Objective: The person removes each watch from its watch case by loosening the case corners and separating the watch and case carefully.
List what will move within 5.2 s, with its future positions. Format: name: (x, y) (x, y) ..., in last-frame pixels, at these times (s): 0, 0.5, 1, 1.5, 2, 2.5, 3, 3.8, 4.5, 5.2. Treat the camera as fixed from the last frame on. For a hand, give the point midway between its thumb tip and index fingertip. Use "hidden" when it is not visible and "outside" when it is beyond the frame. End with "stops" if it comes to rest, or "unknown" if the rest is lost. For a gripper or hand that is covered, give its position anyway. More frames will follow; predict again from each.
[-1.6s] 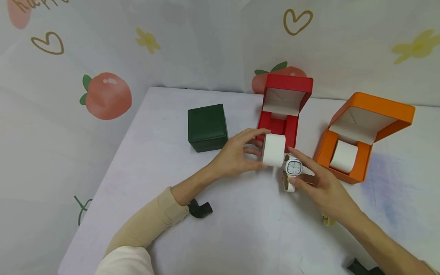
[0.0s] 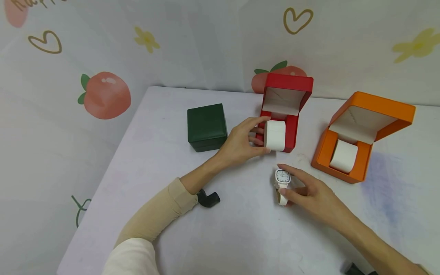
white watch cushion: (275, 137) (276, 136) (277, 131) (278, 129) (279, 126) (280, 128) (278, 129) stops

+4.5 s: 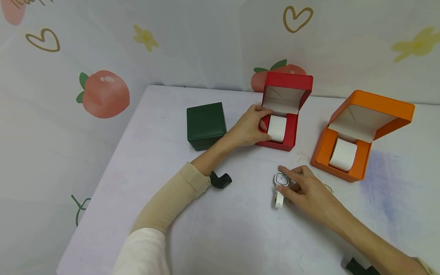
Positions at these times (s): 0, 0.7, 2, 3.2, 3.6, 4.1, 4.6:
left hand: (270, 125) (272, 126) (261, 128) (209, 124) (197, 124) (189, 127) (190, 130)
right hand: (277, 178) (278, 177) (283, 161) (250, 126) (235, 119) (218, 117) (213, 122)

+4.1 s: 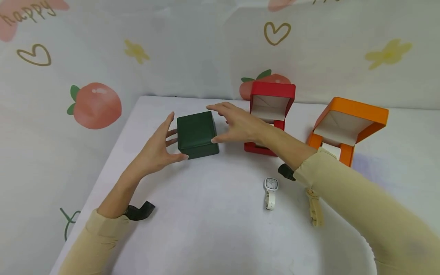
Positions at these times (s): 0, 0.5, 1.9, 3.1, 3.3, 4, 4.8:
right hand: (207, 125) (202, 130) (206, 128) (205, 122) (205, 120) (204, 117) (205, 105)

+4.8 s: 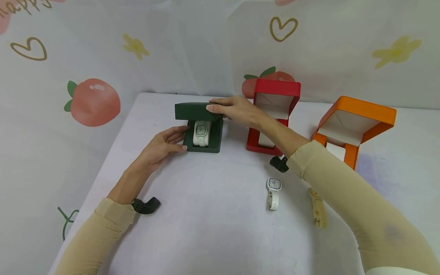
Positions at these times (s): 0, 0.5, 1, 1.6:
right hand: (207, 103) (206, 101) (207, 93) (208, 87)

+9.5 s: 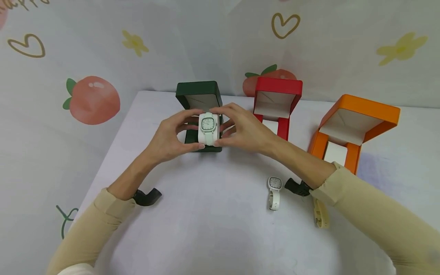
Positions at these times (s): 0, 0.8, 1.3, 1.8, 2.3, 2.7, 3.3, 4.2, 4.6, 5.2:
mint green wristwatch: (208, 126) (225, 140) (236, 150) (241, 155) (244, 158) (248, 158) (248, 156) (250, 157) stops
white watch cushion: (208, 129) (223, 144) (233, 152) (238, 158) (240, 160) (240, 160) (239, 158) stops
left hand: (201, 130) (215, 145) (225, 152) (230, 159) (234, 162) (234, 160) stops
right hand: (210, 128) (224, 143) (234, 151) (236, 157) (237, 161) (240, 160) (241, 158) stops

